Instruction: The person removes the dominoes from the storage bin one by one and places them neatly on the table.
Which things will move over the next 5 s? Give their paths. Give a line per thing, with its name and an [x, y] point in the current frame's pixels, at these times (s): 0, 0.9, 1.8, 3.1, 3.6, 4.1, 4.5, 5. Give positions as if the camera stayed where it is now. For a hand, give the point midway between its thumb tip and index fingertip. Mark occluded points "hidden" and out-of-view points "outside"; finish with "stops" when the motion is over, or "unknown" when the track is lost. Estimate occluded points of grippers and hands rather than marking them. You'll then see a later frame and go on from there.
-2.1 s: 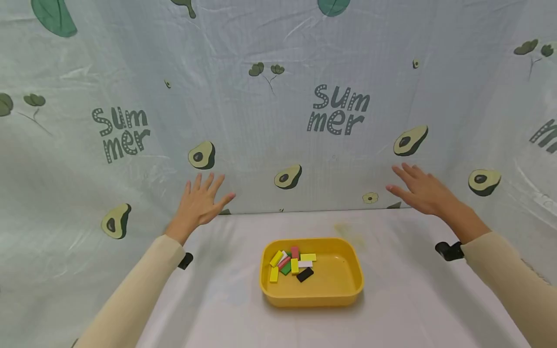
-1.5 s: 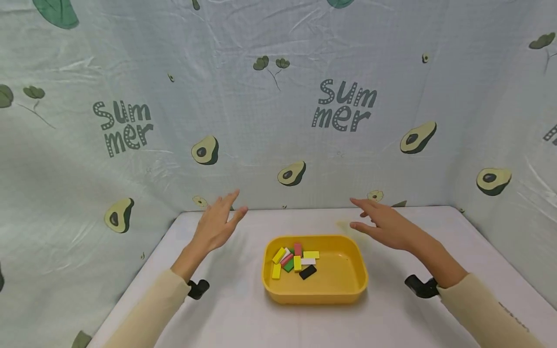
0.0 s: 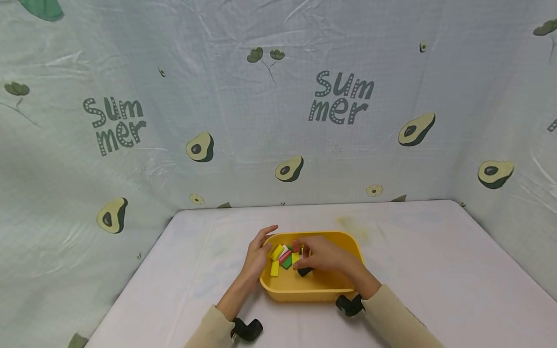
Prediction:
yellow domino: [295, 259] [295, 259] [298, 261] [306, 250] [314, 243] [340, 232] [361, 222] [372, 219]
right hand: [289, 258] [290, 262] [293, 264] [301, 252] [310, 245] [335, 234] [356, 225] [366, 222]

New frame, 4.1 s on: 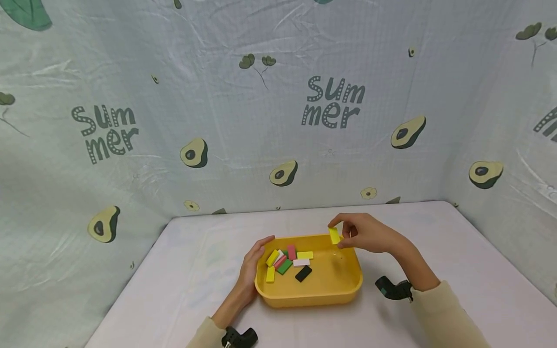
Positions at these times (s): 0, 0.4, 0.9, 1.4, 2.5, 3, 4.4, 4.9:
yellow domino: [335, 236] [356, 226] [366, 223] [370, 227] [367, 233] stops
right hand: [330, 238] [351, 229] [361, 225] [363, 228] [362, 235] [363, 235] [362, 236] [360, 224]

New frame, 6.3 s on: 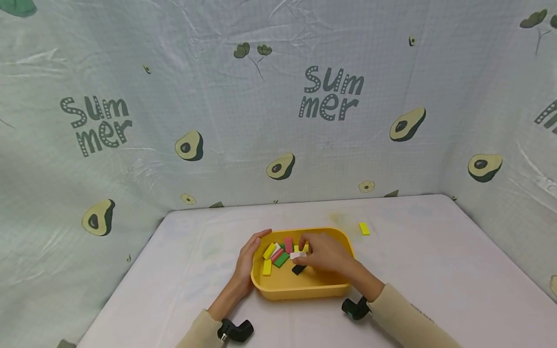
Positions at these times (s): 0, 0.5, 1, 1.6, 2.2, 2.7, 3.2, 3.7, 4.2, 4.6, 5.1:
right hand: [294, 257] [297, 266] [293, 269] [293, 268] [292, 269] [291, 271] [292, 271] [291, 272] [292, 271] [292, 271] [293, 266]

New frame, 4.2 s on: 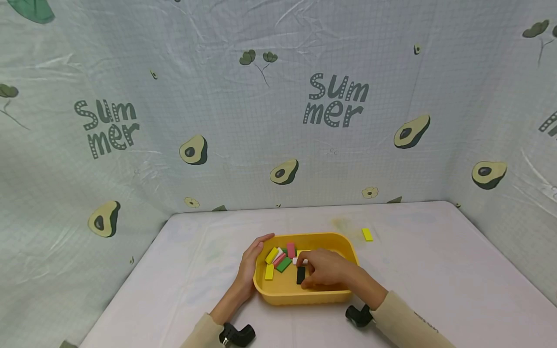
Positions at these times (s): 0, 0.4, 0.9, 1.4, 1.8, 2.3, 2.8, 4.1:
black domino: [301, 275] [301, 274] [302, 268] [310, 255] [327, 240] [352, 226] [377, 223] [380, 231]
right hand: [295, 277] [295, 277] [296, 271] [306, 256] [321, 243] [347, 229] [370, 224] [375, 233]

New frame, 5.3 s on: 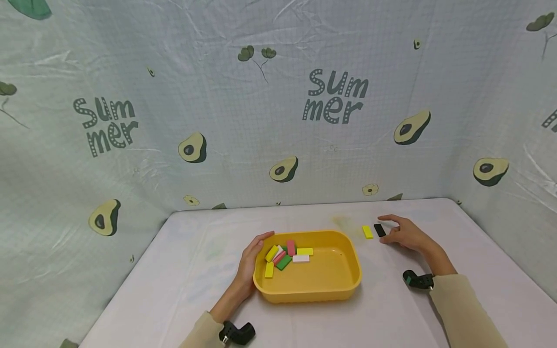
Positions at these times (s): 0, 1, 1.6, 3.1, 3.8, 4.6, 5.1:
right hand: [376, 230] [367, 217] [297, 239] [269, 277] stops

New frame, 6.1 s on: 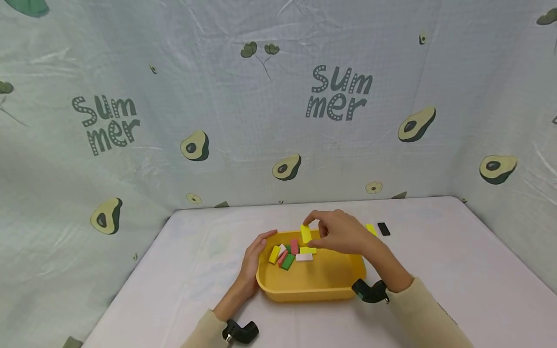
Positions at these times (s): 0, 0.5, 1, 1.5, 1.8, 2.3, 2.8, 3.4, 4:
yellow domino: [306, 234] [349, 217] [372, 212] [393, 216] [397, 221] [398, 226] [399, 227] [399, 227] hidden
right hand: [304, 237] [346, 220] [370, 215] [389, 218] [392, 222] [395, 226] [391, 226] [373, 211] [335, 214]

